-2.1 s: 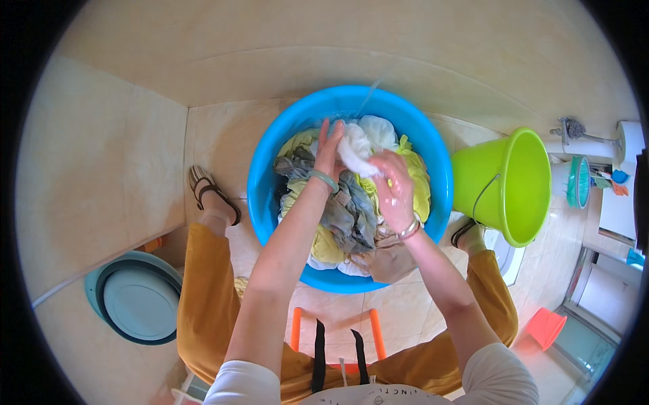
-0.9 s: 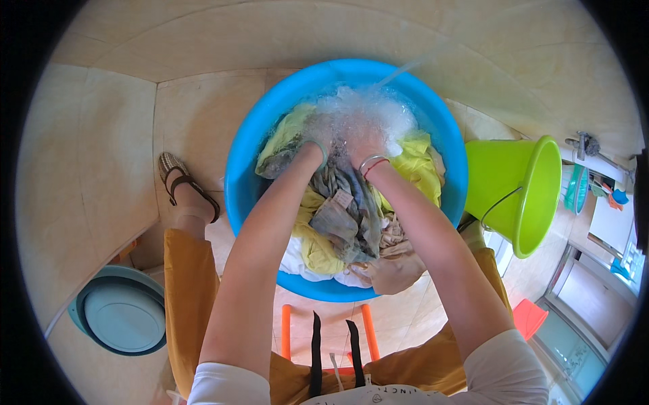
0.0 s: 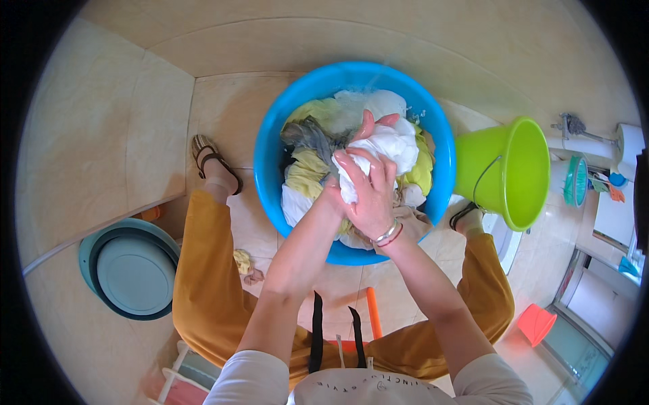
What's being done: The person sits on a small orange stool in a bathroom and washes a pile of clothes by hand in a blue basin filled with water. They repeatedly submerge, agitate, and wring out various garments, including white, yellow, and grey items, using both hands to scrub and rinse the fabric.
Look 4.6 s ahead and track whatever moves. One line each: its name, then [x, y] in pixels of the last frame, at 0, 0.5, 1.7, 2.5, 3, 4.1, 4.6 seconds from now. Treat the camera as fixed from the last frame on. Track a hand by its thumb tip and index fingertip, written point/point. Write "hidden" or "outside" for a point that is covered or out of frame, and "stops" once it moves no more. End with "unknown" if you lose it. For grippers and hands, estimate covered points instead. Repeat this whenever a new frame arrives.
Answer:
white garment: [380, 154] [371, 166] [355, 109] [368, 150] [369, 153] [351, 113] [346, 131]
left hand: [366, 113]/[395, 118] [365, 126]/[370, 141] [343, 129]/[339, 117] [365, 118]/[382, 114] [351, 130]/[372, 127] [345, 126]/[344, 114] [343, 105]/[357, 111]
right hand: [336, 188]/[338, 157] [359, 154]/[366, 154] [348, 122]/[348, 116] [331, 194]/[324, 164] [349, 158]/[360, 155] [352, 121]/[354, 112] [334, 162]/[331, 159]

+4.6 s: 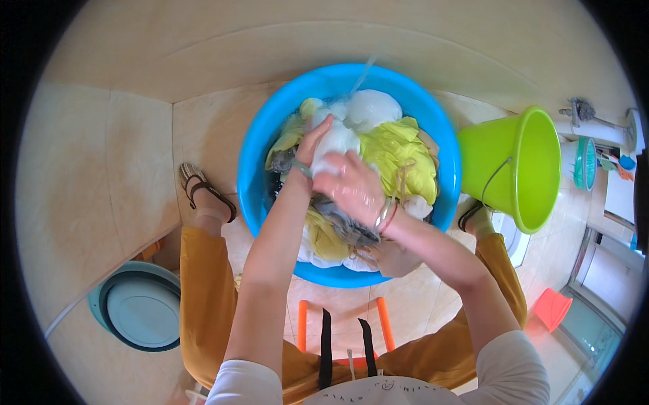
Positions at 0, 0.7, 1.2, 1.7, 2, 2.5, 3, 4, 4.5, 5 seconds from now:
white garment: [335, 147] [354, 188] [373, 186] [383, 194] [381, 204] [413, 222] [479, 246] [388, 210] [385, 243] [384, 229]
left hand: [328, 116]/[346, 120] [345, 162]/[362, 156] [352, 166]/[357, 154] [359, 178]/[360, 130] [374, 194]/[387, 144] [399, 155]/[385, 138] [413, 126]/[385, 87] [366, 163]/[369, 145] [384, 189]/[405, 180] [395, 234]/[403, 176]
right hand: [325, 185]/[321, 183] [331, 204]/[339, 202] [405, 164]/[398, 160] [413, 186]/[412, 167] [392, 205]/[403, 162] [474, 213]/[474, 183] [627, 233]/[624, 188] [441, 208]/[448, 188] [488, 244]/[466, 166] [373, 308]/[370, 294]

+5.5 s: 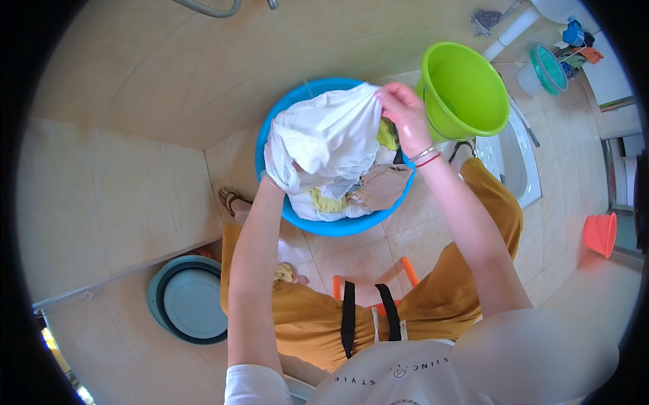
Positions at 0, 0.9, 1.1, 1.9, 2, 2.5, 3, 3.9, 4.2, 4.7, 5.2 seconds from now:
white garment: [322, 137] [322, 132] [311, 130] [355, 135] [361, 138] [341, 113] [319, 105] [317, 126] [314, 127] [291, 86] [310, 113]
left hand: [312, 140]/[300, 119] [296, 92]/[305, 90] [281, 77]/[289, 75] [301, 111]/[300, 95] [343, 129]/[342, 106] [338, 73]/[337, 86] [282, 53]/[287, 50] [225, 95]/[245, 88] [220, 96]/[233, 89] [224, 62]/[220, 52] [285, 111]/[275, 97]
right hand: [380, 94]/[378, 95] [343, 102]/[343, 87] [350, 102]/[349, 97] [387, 85]/[382, 89] [380, 82]/[376, 87] [405, 44]/[399, 49] [339, 161]/[345, 157] [380, 86]/[395, 79] [382, 86]/[386, 76] outside [340, 95]/[326, 87]

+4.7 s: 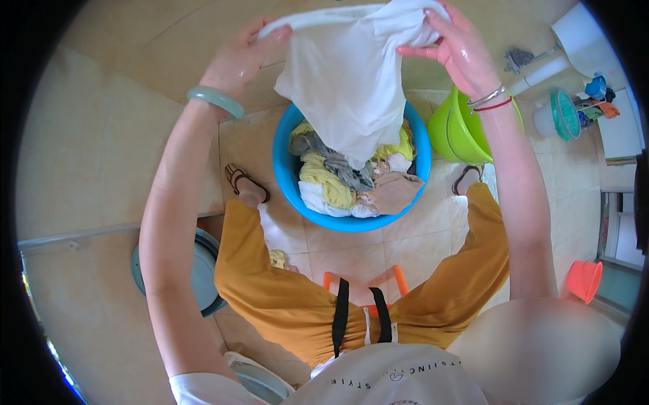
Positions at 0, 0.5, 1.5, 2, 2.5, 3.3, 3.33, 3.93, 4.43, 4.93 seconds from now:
white garment: [348, 76] [343, 107] [353, 143] [350, 145] [336, 89] [353, 115] [353, 114] [351, 81] [370, 151] [377, 155]
left hand: [289, 35]/[282, 25] [320, 100]/[313, 84] [339, 135]/[340, 131] [339, 129]/[341, 127] [322, 71]/[327, 68] [345, 136]/[348, 118] [346, 138]/[348, 122] [324, 95]/[338, 104] [362, 139]/[376, 140] [361, 151]/[373, 147]
right hand: [425, 16]/[411, 9] [376, 97]/[364, 86] [342, 126]/[344, 116] [341, 122]/[344, 117] [381, 41]/[369, 43] [352, 138]/[356, 124] [353, 140]/[356, 125] [380, 63]/[384, 46] [411, 166]/[421, 157] [372, 120]/[363, 104]

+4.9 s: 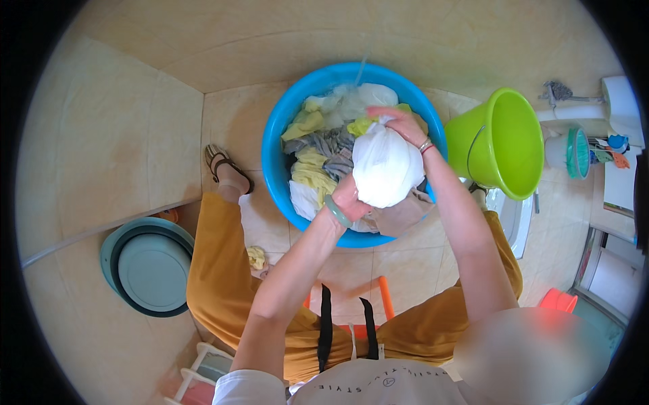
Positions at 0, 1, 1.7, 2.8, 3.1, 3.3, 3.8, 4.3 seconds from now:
white garment: [385, 167] [371, 161] [379, 158] [381, 158] [379, 162] [392, 166] [398, 157] [386, 151]
left hand: [370, 163]/[383, 158] [372, 165]/[384, 157] [378, 141]/[396, 139] [378, 144]/[387, 143] [394, 154]/[400, 162] [403, 165]/[417, 174] [423, 177]/[418, 157] [402, 169]/[398, 158]
right hand: [385, 122]/[376, 100] [381, 165]/[384, 144] [406, 155]/[415, 128] [379, 134]/[383, 121] [381, 133]/[376, 119] [420, 134]/[378, 114] [383, 117]/[374, 124] [370, 116]/[371, 130]

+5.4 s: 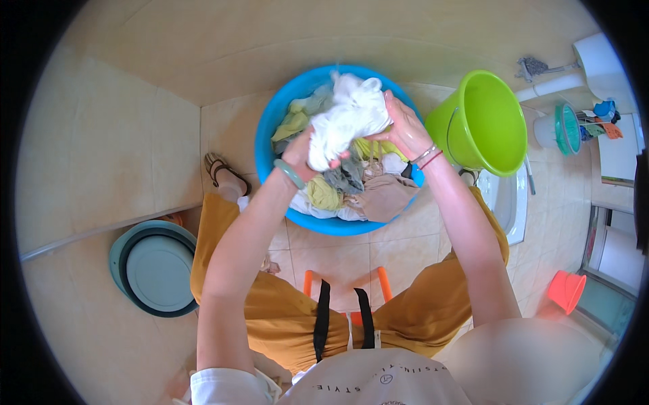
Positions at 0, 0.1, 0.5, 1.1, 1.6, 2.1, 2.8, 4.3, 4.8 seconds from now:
white garment: [347, 116] [349, 115] [399, 112] [512, 101] [488, 125] hidden hidden hidden hidden
bright yellow garment: [375, 149] [375, 149] [375, 149] [375, 149] [375, 149] [375, 149] [375, 149] [402, 116] [366, 108]
left hand: [318, 116]/[344, 119] [314, 104]/[341, 108] [370, 98]/[363, 95] [491, 59]/[482, 60] [466, 114]/[459, 103] [331, 117]/[333, 98] [348, 126]/[344, 114] [376, 115]/[379, 96] [350, 83]/[346, 67]
right hand: [388, 93]/[362, 97] [401, 98]/[377, 95] [429, 112]/[425, 103] [541, 110]/[541, 108] [508, 117]/[508, 110] [359, 110]/[348, 91] [354, 122]/[355, 112] [434, 81]/[430, 75] [378, 139]/[390, 118]

